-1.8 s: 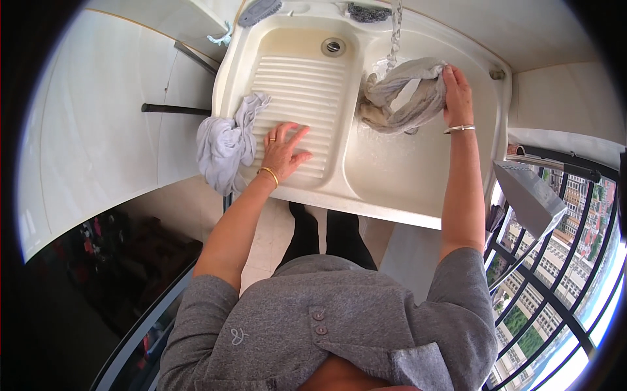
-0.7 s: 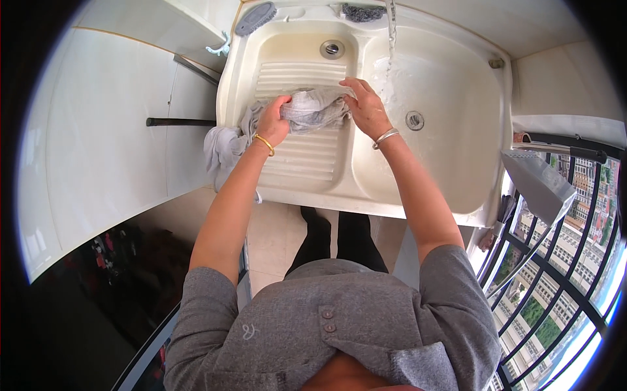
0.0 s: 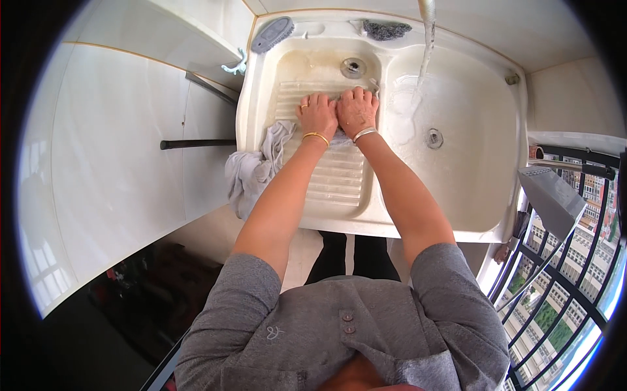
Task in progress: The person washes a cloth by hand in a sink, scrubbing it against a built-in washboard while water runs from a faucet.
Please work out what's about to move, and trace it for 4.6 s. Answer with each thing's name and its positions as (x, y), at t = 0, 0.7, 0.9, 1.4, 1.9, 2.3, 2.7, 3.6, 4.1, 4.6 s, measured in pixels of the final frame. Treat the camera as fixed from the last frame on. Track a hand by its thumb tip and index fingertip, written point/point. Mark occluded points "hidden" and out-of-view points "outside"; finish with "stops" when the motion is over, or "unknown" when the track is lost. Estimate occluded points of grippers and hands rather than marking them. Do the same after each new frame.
wet grey-beige cloth: (340, 122) (338, 153) (331, 121) (338, 146) (338, 145) (330, 117) (333, 116) (335, 133) (332, 121) (330, 121)
left hand: (328, 99)/(323, 95) (335, 152)/(331, 149) (322, 103)/(318, 101) (334, 128)/(331, 127) (334, 133)/(330, 130) (323, 98)/(320, 93) (329, 102)/(326, 98) (327, 115)/(325, 116) (327, 113)/(326, 109) (322, 107)/(321, 106)
right hand: (340, 106)/(347, 100) (338, 156)/(341, 150) (333, 105)/(337, 102) (341, 130)/(346, 128) (340, 134)/(345, 132) (335, 100)/(341, 97) (335, 103)/(340, 99) (334, 116)/(340, 112) (335, 109)/(339, 107) (333, 101)/(340, 99)

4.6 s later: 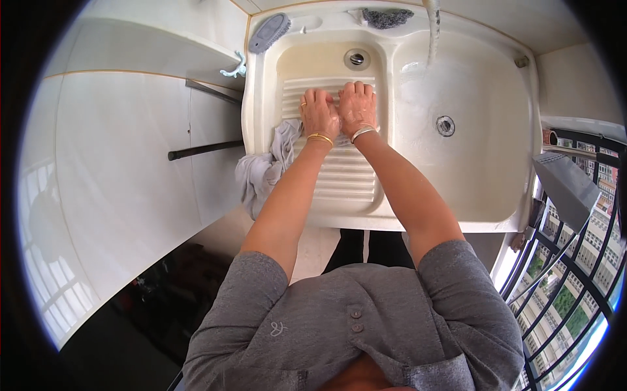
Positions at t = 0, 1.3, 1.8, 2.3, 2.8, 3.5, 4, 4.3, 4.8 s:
wet grey-beige cloth: (339, 115) (348, 138) (335, 140) (409, 141) (473, 81) (434, 108) (469, 65) (416, 108) (402, 108)
left hand: (330, 102)/(328, 100) (336, 127)/(340, 128) (313, 121)/(316, 120) (352, 155)/(350, 155) (359, 180)/(356, 159) (356, 184)/(353, 159) (358, 181)/(354, 158) (359, 180)/(354, 158) (354, 182)/(347, 160)
right hand: (340, 95)/(346, 93) (351, 118)/(345, 117) (342, 154)/(351, 138) (446, 114)/(456, 118) (450, 90)/(456, 69) (398, 139)/(401, 129) (503, 50)/(499, 47) (429, 142)/(437, 136) (395, 132)/(391, 133)

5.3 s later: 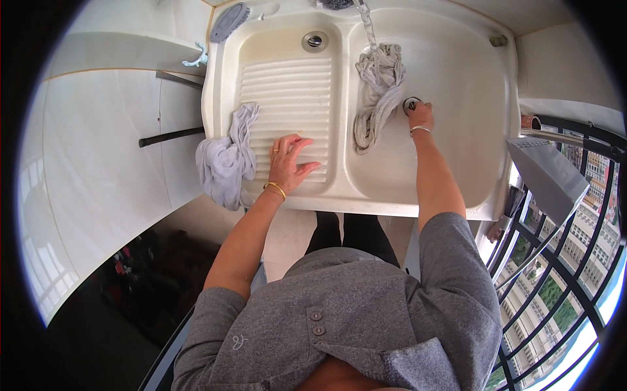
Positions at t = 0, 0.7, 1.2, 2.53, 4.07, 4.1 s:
wet grey-beige cloth: (379, 90) (386, 90) (341, 103) (320, 116) (300, 87) (299, 95)
left hand: (316, 164)/(309, 140) (319, 162)/(312, 139) (355, 118)/(340, 91) (302, 132)/(299, 127) (290, 94)/(289, 89) (287, 84)/(284, 80)
right hand: (408, 110)/(414, 105) (380, 131)/(396, 124) (328, 108)/(328, 95) (305, 126)/(305, 118) (301, 90)/(306, 87) (299, 82)/(305, 79)

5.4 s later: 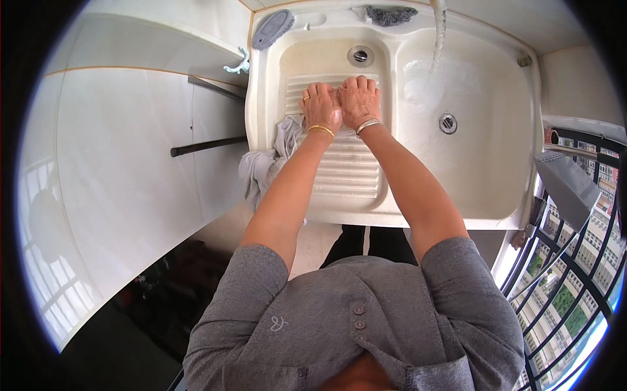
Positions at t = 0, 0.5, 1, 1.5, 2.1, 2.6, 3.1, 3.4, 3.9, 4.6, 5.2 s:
wet grey-beige cloth: (341, 109) (347, 120) (350, 134) (347, 121) (349, 148) (355, 133) (346, 131) (339, 152) (377, 161) (493, 122) (428, 114)
left hand: (334, 93)/(331, 94) (340, 104)/(336, 103) (346, 120)/(342, 118) (342, 103)/(331, 102) (346, 150)/(344, 145) (348, 129)/(348, 131) (338, 119)/(341, 118) (324, 132)/(318, 128) (359, 143)/(362, 150) (417, 106)/(414, 115) (363, 151)/(358, 127)
right hand: (342, 94)/(348, 91) (348, 104)/(354, 106) (351, 119)/(354, 121) (356, 98)/(357, 97) (366, 145)/(359, 145) (364, 122)/(357, 123) (351, 112)/(348, 109) (357, 175)/(364, 152) (405, 143)/(409, 147) (559, 72)/(551, 72) (404, 157)/(410, 139)

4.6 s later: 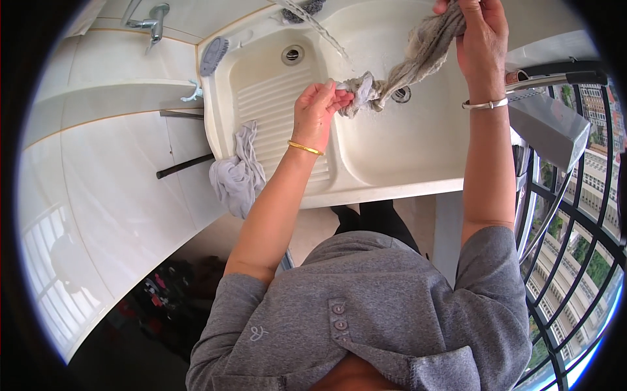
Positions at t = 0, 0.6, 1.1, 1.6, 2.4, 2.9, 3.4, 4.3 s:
wet grey-beige cloth: (407, 70) (384, 86) (381, 52) (374, 71) (359, 97) (386, 40) (385, 65) (270, 124)
left hand: (330, 81)/(333, 91) (317, 137)/(306, 116) stops
right hand: outside (367, 134)/(370, 115) (382, 17)/(371, 5) (443, 92)/(441, 94) (362, 106)/(369, 93) (400, 10)/(396, 5) (372, 106)/(372, 102) (318, 121)/(304, 99)

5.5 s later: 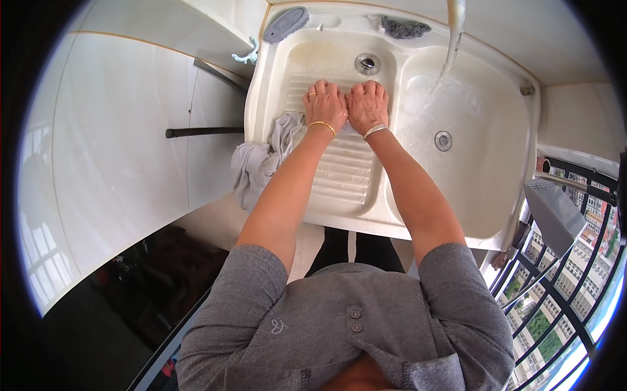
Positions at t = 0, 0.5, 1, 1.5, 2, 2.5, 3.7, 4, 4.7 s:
wet grey-beige cloth: (347, 109) (345, 117) (357, 121) (354, 118) (348, 121) (348, 120) (345, 173) (347, 139) (333, 167)
left hand: (340, 97)/(337, 96) (340, 105)/(336, 103) (339, 104)/(336, 104) (340, 106)/(338, 106) (337, 102)/(334, 105) (339, 99)/(334, 99) (344, 169)/(341, 163) (338, 135)/(340, 126) (340, 158)/(328, 145)
right hand: (348, 100)/(354, 97) (350, 106)/(356, 102) (364, 73)/(372, 64) (367, 67)/(369, 64) (357, 89)/(365, 81) (346, 109)/(353, 104) (342, 165)/(344, 162) (347, 130)/(352, 126) (352, 174)/(346, 173)

